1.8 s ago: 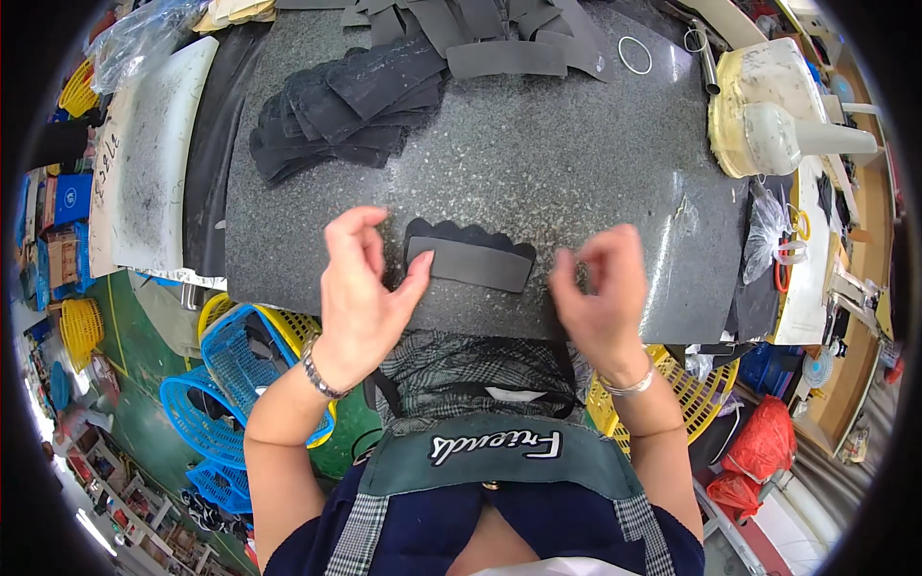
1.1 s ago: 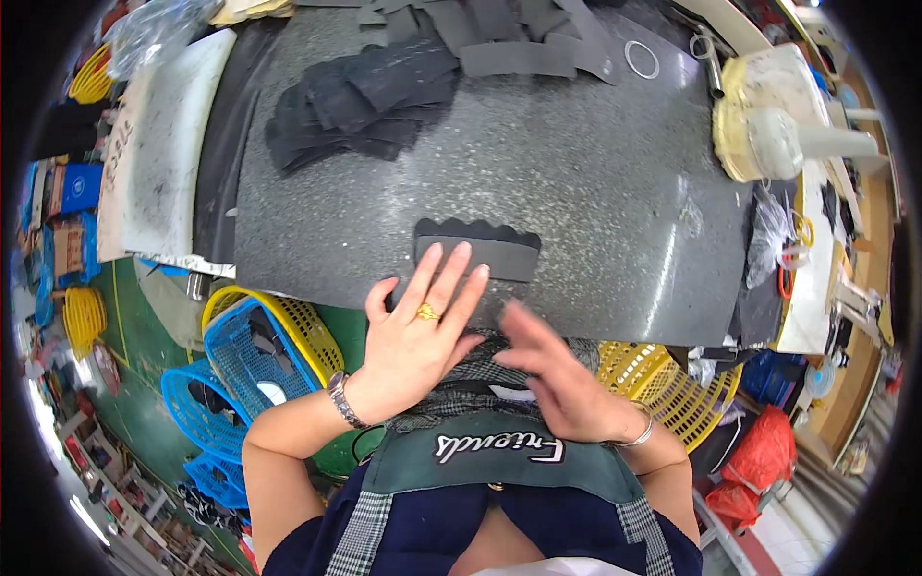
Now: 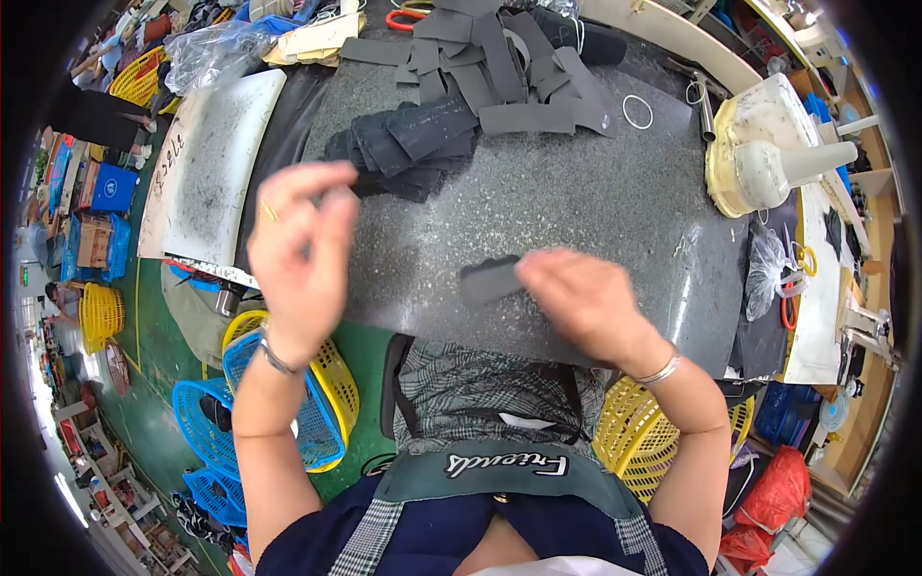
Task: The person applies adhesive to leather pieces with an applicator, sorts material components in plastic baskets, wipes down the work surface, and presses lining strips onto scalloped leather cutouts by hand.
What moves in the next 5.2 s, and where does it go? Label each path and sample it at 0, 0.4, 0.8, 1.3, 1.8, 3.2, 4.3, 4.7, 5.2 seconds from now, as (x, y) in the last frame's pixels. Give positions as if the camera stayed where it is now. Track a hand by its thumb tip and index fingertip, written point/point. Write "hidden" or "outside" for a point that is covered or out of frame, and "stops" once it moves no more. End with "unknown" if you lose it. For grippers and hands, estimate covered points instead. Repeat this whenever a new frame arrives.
black scalloped leather piece: (493, 268) (631, 148) stops
grey lining strip: (494, 284) (624, 160) stops
stack of black scalloped leather pieces: (403, 147) (398, 154) (394, 174) (428, 175) (428, 175) (428, 175) (428, 175) (427, 158) (460, 143)
black scalloped leather piece: hidden hidden hidden (397, 30) (381, 22) (513, 265) (629, 145) (632, 142) (663, 160)
grey lining strip: (527, 118) (527, 118) (527, 118) (531, 150) (644, 200) (513, 255) (632, 137) (635, 134) (637, 144)
left hand: (353, 206)/(347, 197) (366, 140)/(359, 122) (458, 277)/(438, 216) (350, 122)/(337, 90) (340, 62)/(345, 47) (468, 263)/(445, 219) (362, 214)/(360, 171) (380, 216)/(371, 165) (584, 241)/(609, 215)
right hand: (558, 282)/(540, 253) (467, 166)/(490, 125) (425, 192)/(378, 167) (544, 159)/(538, 143) (636, 196)/(638, 173) (550, 272)/(571, 257) (638, 200)/(639, 172) (492, 197)/(486, 145) (675, 185)/(675, 167)

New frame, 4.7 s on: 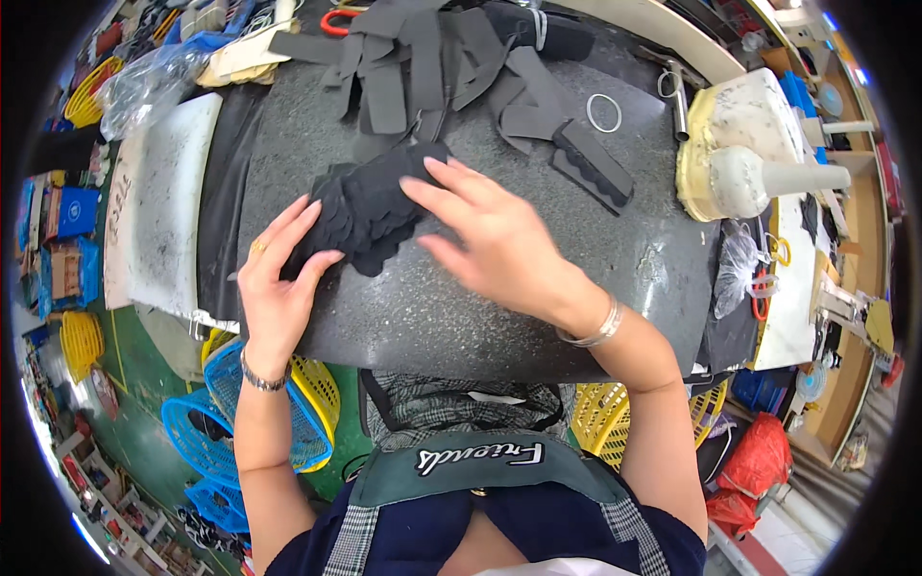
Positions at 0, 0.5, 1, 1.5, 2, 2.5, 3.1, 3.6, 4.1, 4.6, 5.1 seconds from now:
black scalloped leather piece: (583, 179) (583, 179) (603, 234) (603, 177) (605, 196) stops
grey lining strip: (581, 183) (581, 183) (592, 178) (603, 174) (607, 188) stops
stack of black scalloped leather pieces: (367, 206) (393, 220) (393, 220) (393, 220) (307, 231) (324, 228) (339, 216) stops
black scalloped leather piece: (592, 163) (627, 167) (627, 202) (601, 194) (575, 223) stops
grey lining strip: (596, 154) (598, 164) (600, 175) (602, 185) (585, 208) stops
black scalloped leather piece: hidden hidden hidden hidden hidden (379, 227) (462, 305) stops
grey lining strip: hidden hidden hidden hidden hidden hidden hidden (540, 156) (496, 276) (475, 368) (468, 304)
left hand: (330, 258)/(313, 208) (540, 268)/(566, 243) (589, 235)/(588, 211) (431, 250)/(411, 188) (319, 271)/(299, 213) (385, 285)/(392, 261) (440, 361)/(462, 331) (489, 135)/(518, 106) (452, 275)/(454, 261) (455, 379)/(458, 348) (423, 312)/(417, 315)
right hand: (441, 230)/(430, 178) (639, 191)/(640, 171) (636, 240)/(634, 212) (625, 202)/(626, 173) (370, 219)/(350, 193) (450, 259)/(438, 242) (488, 184)/(469, 162) (553, 162)/(557, 144) (535, 284)/(539, 255) (480, 387)/(478, 358) (500, 311)/(513, 289)

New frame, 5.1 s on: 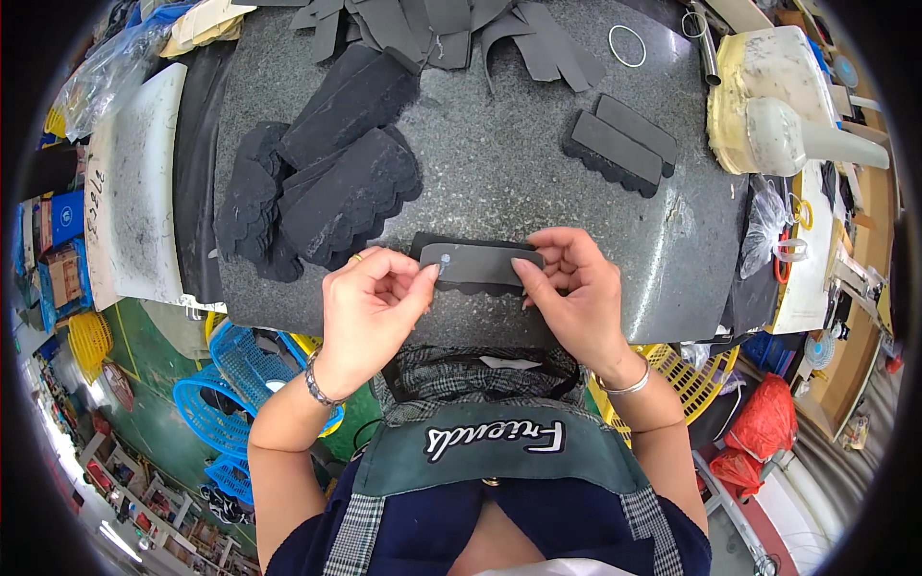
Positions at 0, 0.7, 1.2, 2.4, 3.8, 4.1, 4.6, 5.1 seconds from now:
black scalloped leather piece: (470, 274) (467, 283) (577, 265) (607, 173) stops
grey lining strip: (480, 264) (471, 261) (576, 250) (611, 154) stops
black scalloped leather piece: hidden hidden (369, 181) (238, 153) (472, 262) (472, 262) (474, 284) (521, 355)
grey lining strip: hidden hidden hidden hidden (496, 354) (478, 277) (471, 262) (509, 351)
left hand: (426, 272)/(420, 276) (411, 290)/(434, 258) (358, 234)/(360, 194) (254, 213)/(261, 197) (456, 353)/(447, 304) (424, 282)/(423, 256) (427, 268)/(387, 222) (352, 242)/(356, 216)
right hand: (516, 268)/(530, 242) (517, 295)/(530, 254) (581, 267)/(570, 238) (424, 242)/(391, 210) (536, 332)/(526, 322) (526, 262)/(515, 248) (519, 252)/(530, 225) (552, 329)/(534, 310)

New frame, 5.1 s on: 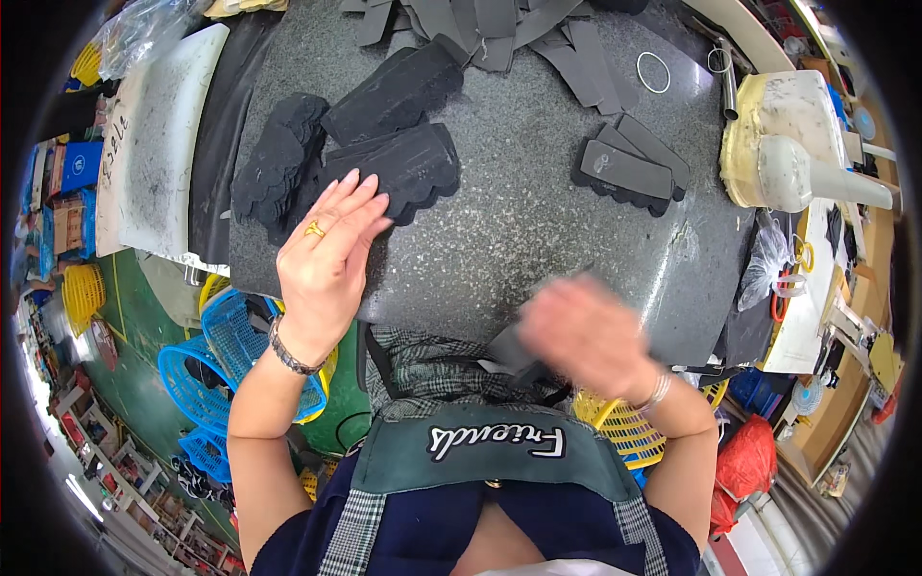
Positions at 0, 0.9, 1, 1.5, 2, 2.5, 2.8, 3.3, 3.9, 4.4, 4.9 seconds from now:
black scalloped leather piece: (521, 353) (642, 175) stops
grey lining strip: (511, 346) (645, 159) (645, 159) (645, 159) (645, 159) (645, 159) (645, 159) (645, 159) (645, 159) hidden hidden
black scalloped leather piece: (396, 161) (497, 262) (497, 262) (497, 262) (497, 262) (497, 262) (497, 262) (477, 267) (499, 313) (657, 161) (657, 161)
grey lining strip: hidden (552, 120) (561, 154) (585, 201) (665, 157) (611, 190) (516, 253) (479, 248) (479, 326) (661, 146) (661, 146)
grey lining strip: hidden hidden hidden (519, 184) (495, 227) (503, 164) (521, 148) stops
grey lining strip: hidden hidden hidden hidden (615, 123) (500, 81) stops
left hand: (371, 219)/(380, 194) (516, 135)/(549, 105) (506, 135)/(523, 121) (499, 193)/(539, 96) (575, 115)/(599, 109) (449, 171)/(480, 154) (453, 224)/(454, 202) (424, 245)/(396, 213) (368, 207)/(374, 168) (381, 201)/(388, 176) (377, 198)/(381, 178)
right hand: (553, 334)/(539, 311) (564, 148)/(552, 123) (590, 167)/(577, 145) (645, 215)/(635, 195) (720, 191)/(718, 172) (670, 218)/(662, 197) (578, 258)/(570, 237) (524, 247)/(540, 233) (490, 362)/(469, 317) (420, 257)/(427, 234) (432, 241)/(421, 204)

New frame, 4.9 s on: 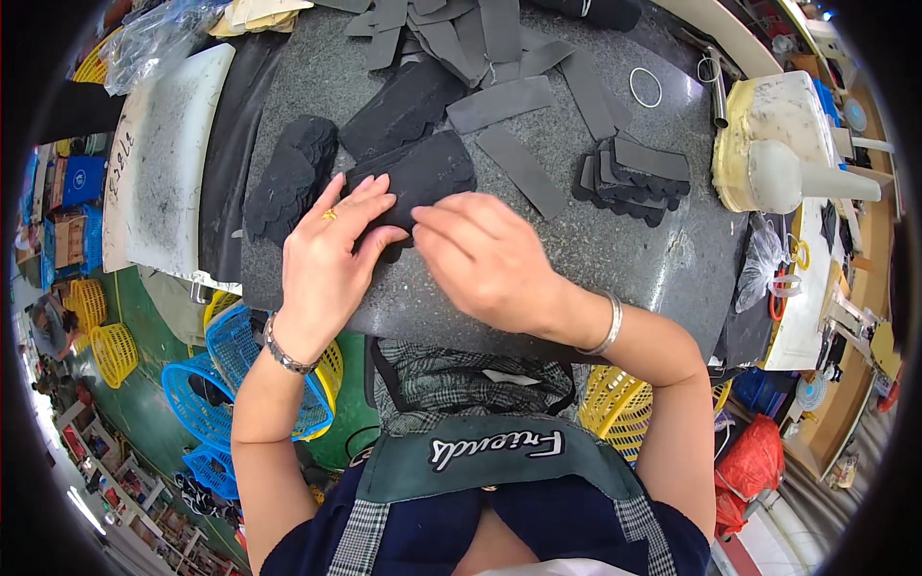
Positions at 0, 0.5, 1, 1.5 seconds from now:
grey lining strip: (521, 171) (521, 171) (521, 171) (487, 328)
black scalloped leather piece: (418, 173) (415, 174) (428, 234) (493, 273)
left hand: (384, 218)/(388, 198) (390, 218)/(389, 201) (375, 260)/(367, 226) (502, 361)/(499, 267)
right hand: (439, 258)/(428, 223) (451, 234)/(447, 213) (475, 233)/(452, 191) (508, 345)/(508, 317)

